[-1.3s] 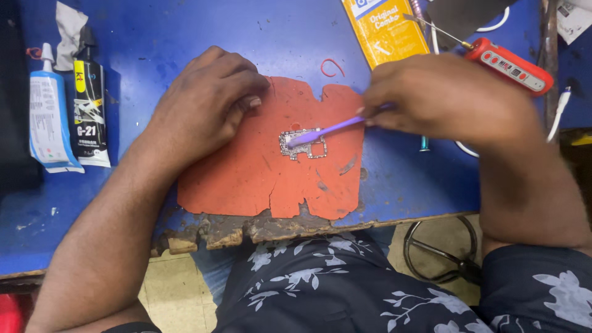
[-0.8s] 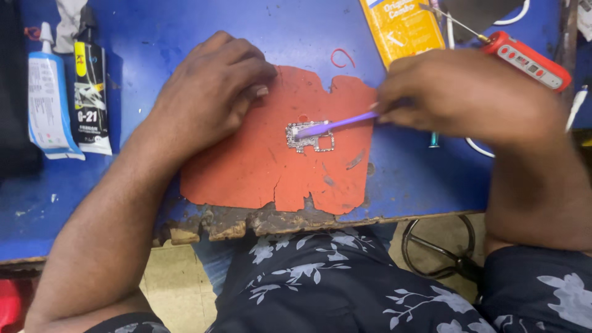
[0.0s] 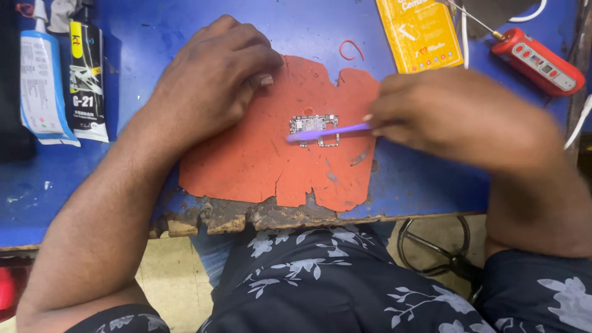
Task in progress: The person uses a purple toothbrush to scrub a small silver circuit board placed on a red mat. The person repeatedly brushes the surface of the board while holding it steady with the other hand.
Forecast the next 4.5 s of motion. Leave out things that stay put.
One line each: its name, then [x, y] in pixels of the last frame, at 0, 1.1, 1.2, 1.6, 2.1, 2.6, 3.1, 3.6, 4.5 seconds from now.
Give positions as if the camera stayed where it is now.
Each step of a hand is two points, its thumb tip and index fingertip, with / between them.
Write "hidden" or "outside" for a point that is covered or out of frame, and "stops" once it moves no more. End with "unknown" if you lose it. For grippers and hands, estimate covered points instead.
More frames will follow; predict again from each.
purple toothbrush: [346, 130] [344, 114] [347, 116] [364, 111] [345, 113] [360, 115] [371, 96] [396, 9] [350, 112]
small silver circuit board: [314, 130] [314, 130] [314, 130] [314, 130] [314, 130] [314, 130] [314, 130] [352, 128] [321, 133]
left hand: [266, 83]/[275, 69] [262, 83]/[270, 73] [265, 81]/[271, 73] [263, 83]/[272, 71] [264, 84]/[272, 72] [263, 86]/[273, 73] [268, 86]/[273, 74] [335, 156]/[336, 117] [284, 157]/[305, 111]
right hand: [393, 139]/[379, 124] [391, 122]/[382, 108] [393, 127]/[386, 117] [402, 120]/[396, 106] [392, 118]/[386, 112] [382, 124]/[377, 112] [424, 95]/[417, 77] [457, 16]/[455, 4] [377, 92]/[379, 76]

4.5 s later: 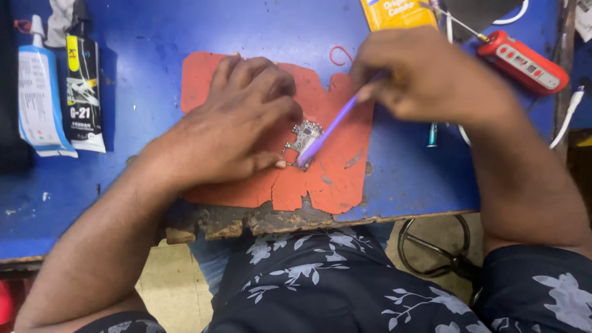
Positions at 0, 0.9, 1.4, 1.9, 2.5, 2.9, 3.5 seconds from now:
purple toothbrush: [339, 118] [339, 108] [334, 124] [319, 134] [322, 131] stops
small silver circuit board: [304, 143] [307, 153] [302, 153] [307, 152] [309, 153] stops
left hand: [275, 165]/[294, 120] [273, 163]/[302, 130] stops
right hand: [364, 98]/[365, 82] [355, 97]/[364, 81] [349, 109]/[359, 93] [353, 110]/[357, 100] [352, 109]/[354, 98] [352, 109]/[348, 96] [350, 114]/[351, 103]

